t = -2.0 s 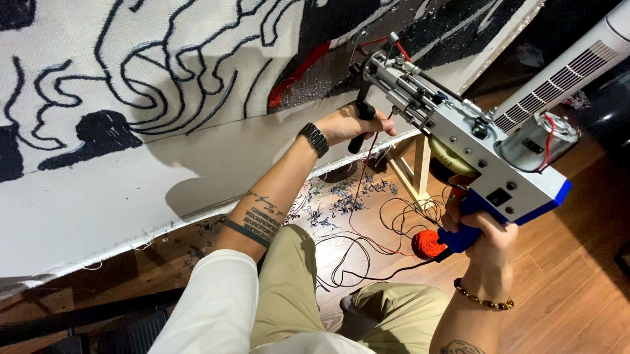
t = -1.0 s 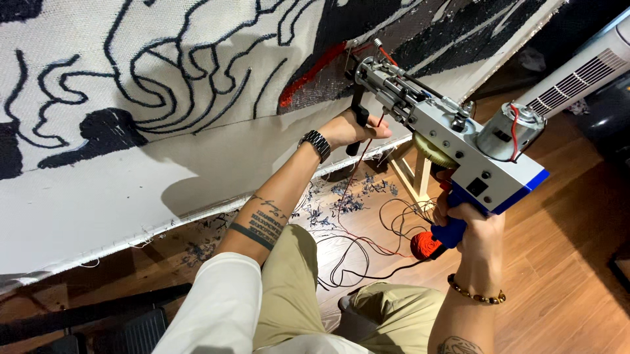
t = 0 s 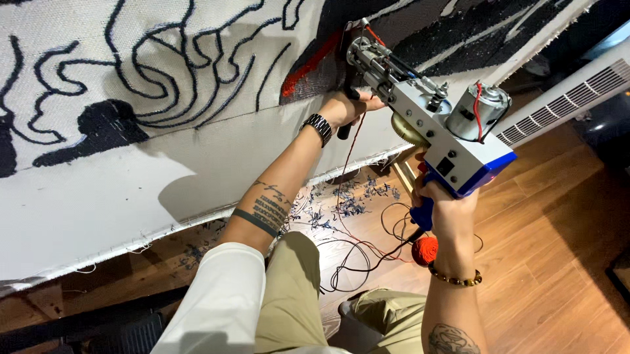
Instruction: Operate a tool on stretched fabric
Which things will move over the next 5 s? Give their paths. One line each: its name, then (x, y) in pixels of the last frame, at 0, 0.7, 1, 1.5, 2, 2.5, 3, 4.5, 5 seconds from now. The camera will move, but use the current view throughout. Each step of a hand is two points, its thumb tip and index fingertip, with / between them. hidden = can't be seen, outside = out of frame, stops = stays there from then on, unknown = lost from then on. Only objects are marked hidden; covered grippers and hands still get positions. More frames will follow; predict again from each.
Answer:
silver and blue tufting gun: (428, 118) (424, 111) (431, 107) (442, 117) (475, 149) (491, 163) (500, 179) (456, 144) (445, 127)
red yarn strand: (349, 152) (360, 143) (381, 140) (384, 146) (381, 175) (385, 189) (388, 203) (364, 177) (370, 162)
left hand: (384, 103)/(379, 105) (377, 94)/(374, 95) (379, 89)/(381, 88) (391, 100)/(389, 97) (408, 120)/(406, 125) (418, 135)/(414, 144) (423, 148)/(418, 160) (386, 139)/(375, 145) (385, 120)/(375, 120)
right hand: (420, 191)/(419, 159) (414, 178)/(416, 160) (421, 176)/(423, 155) (435, 188)/(433, 163) (457, 209)/(466, 203) (490, 246)/(479, 237) (492, 259)/(499, 222) (452, 219)/(449, 189) (443, 198)/(442, 173)

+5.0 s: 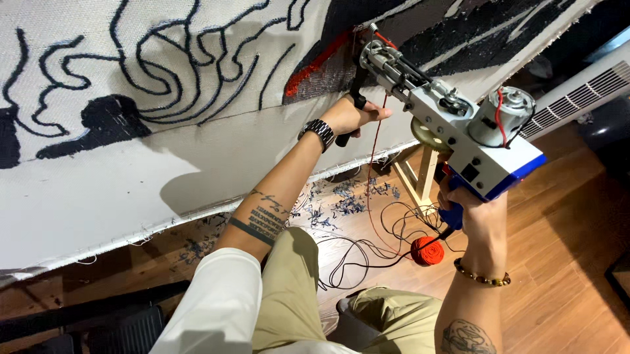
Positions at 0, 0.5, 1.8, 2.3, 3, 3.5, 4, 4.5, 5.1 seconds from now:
silver and blue tufting gun: (448, 123) (456, 129) (452, 128) (432, 115) (434, 109) (444, 111) (466, 130) (488, 146) (488, 150)
red yarn strand: (372, 157) (375, 158) (374, 160) (372, 151) hidden hidden (413, 155) (424, 166) (413, 174)
left hand: (389, 115)/(378, 115) (387, 112)/(385, 110) (390, 113)/(380, 112) (374, 96)/(372, 100) (374, 91)/(378, 87) (385, 92)/(384, 84) (407, 113)/(410, 105) (426, 124)/(427, 121) (419, 137)/(420, 130)
right hand: (445, 193)/(444, 168) (445, 194)/(447, 178) (441, 202)/(451, 169) (423, 181)/(425, 158) (421, 171)/(426, 159) (430, 174)/(431, 156) (457, 193)/(459, 178) (477, 218)/(474, 208) (481, 222)/(476, 212)

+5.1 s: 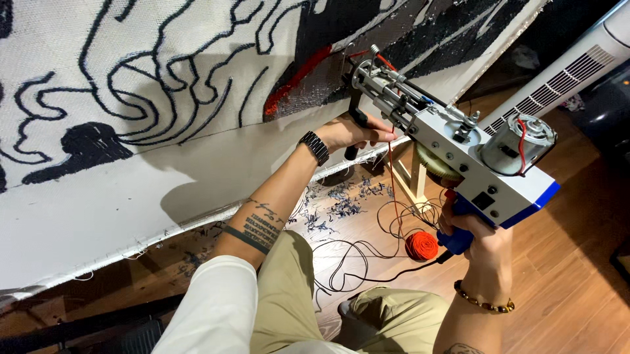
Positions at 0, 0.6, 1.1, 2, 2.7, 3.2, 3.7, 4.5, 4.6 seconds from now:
silver and blue tufting gun: (457, 148) (439, 139) (433, 134) (437, 136) (409, 116) (403, 115) (406, 109) (430, 118) (438, 126)
red yarn strand: (392, 175) (388, 169) (388, 167) (389, 169) (386, 168) (383, 162) (387, 155) (362, 151) (361, 158)
left hand: (393, 139)/(396, 132) (384, 131)/(387, 122) (383, 124)/(385, 115) (385, 127)/(386, 121) (361, 104)/(356, 105) (351, 95)/(346, 101) (354, 86)/(355, 94) (374, 107)/(376, 104) (377, 109)/(378, 114)
right hand: (451, 219)/(446, 209) (431, 212)/(430, 194) (426, 201)/(425, 179) (429, 208)/(426, 180) (399, 189)/(400, 162) (393, 178)/(391, 161) (395, 175)/(395, 163) (419, 189)/(420, 172) (431, 197)/(429, 181)

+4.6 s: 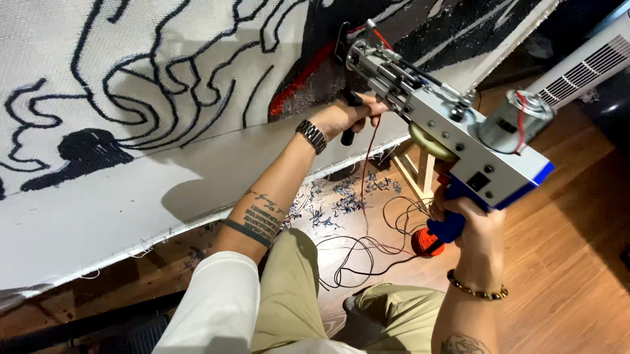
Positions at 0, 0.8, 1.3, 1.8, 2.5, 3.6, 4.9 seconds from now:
silver and blue tufting gun: (451, 126) (473, 156) (462, 147) (451, 138) (426, 121) (419, 99) (473, 143)
red yarn strand: (367, 157) (370, 184) (364, 179) (353, 173) (353, 153) hidden (419, 173)
left hand: (385, 106)/(386, 111) (399, 132)/(395, 132) (397, 131)/(396, 126) (396, 130)/(390, 124) (379, 97)/(374, 102) (374, 84)/(371, 76) (403, 124)/(408, 108)
right hand: (443, 203)/(441, 186) (469, 238)/(457, 209) (457, 228)/(448, 207) (445, 217)/(440, 190) (415, 184)/(412, 174) (412, 166)/(409, 145) (467, 224)/(463, 207)

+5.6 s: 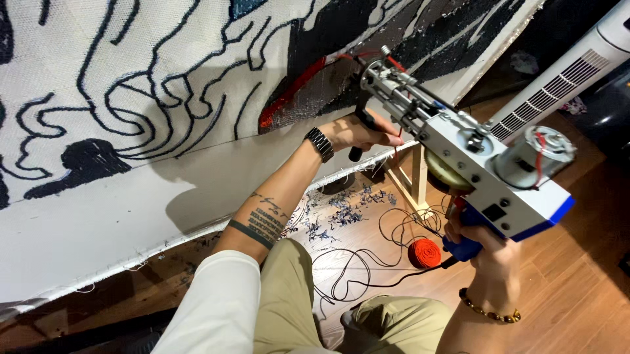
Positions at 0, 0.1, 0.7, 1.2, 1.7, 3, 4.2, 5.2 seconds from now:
silver and blue tufting gun: (467, 155) (480, 158) (507, 192) (505, 205) (453, 216) (394, 159) (460, 213) (301, 205)
red yarn strand: (399, 177) (407, 180) (403, 210) (392, 226) hidden (373, 199) (366, 237) (532, 188)
left hand: (401, 143)/(380, 146) (407, 147)/(398, 152) (411, 177)/(408, 171) (403, 193)/(401, 191) (381, 202)/(380, 207) (327, 163)/(316, 164) (392, 204)/(390, 200) (282, 201)/(282, 209)
right hand: (464, 231)/(461, 195) (474, 237)/(474, 210) (504, 281)/(501, 243) (505, 295)/(503, 254) (458, 299)/(467, 260) unknown

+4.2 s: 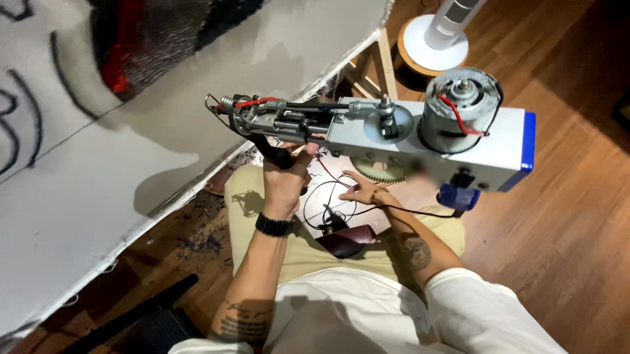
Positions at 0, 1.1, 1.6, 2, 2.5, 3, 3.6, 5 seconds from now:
silver and blue tufting gun: (389, 136) (218, 176) (225, 194) (229, 185) (275, 185) (348, 152) (359, 166) (320, 78)
red yarn strand: (329, 173) (490, 69) (450, 91) (403, 116) (441, 131) (357, 224) stops
left hand: (311, 148)/(309, 143) (192, 179)/(193, 188) (181, 198)/(181, 177) (162, 203)/(197, 181) (221, 187)/(207, 183) (261, 162)/(238, 137) (273, 152)/(275, 158) (240, 68)/(239, 69)
right hand: (339, 200)/(343, 173) (568, 57)/(569, 58) unknown

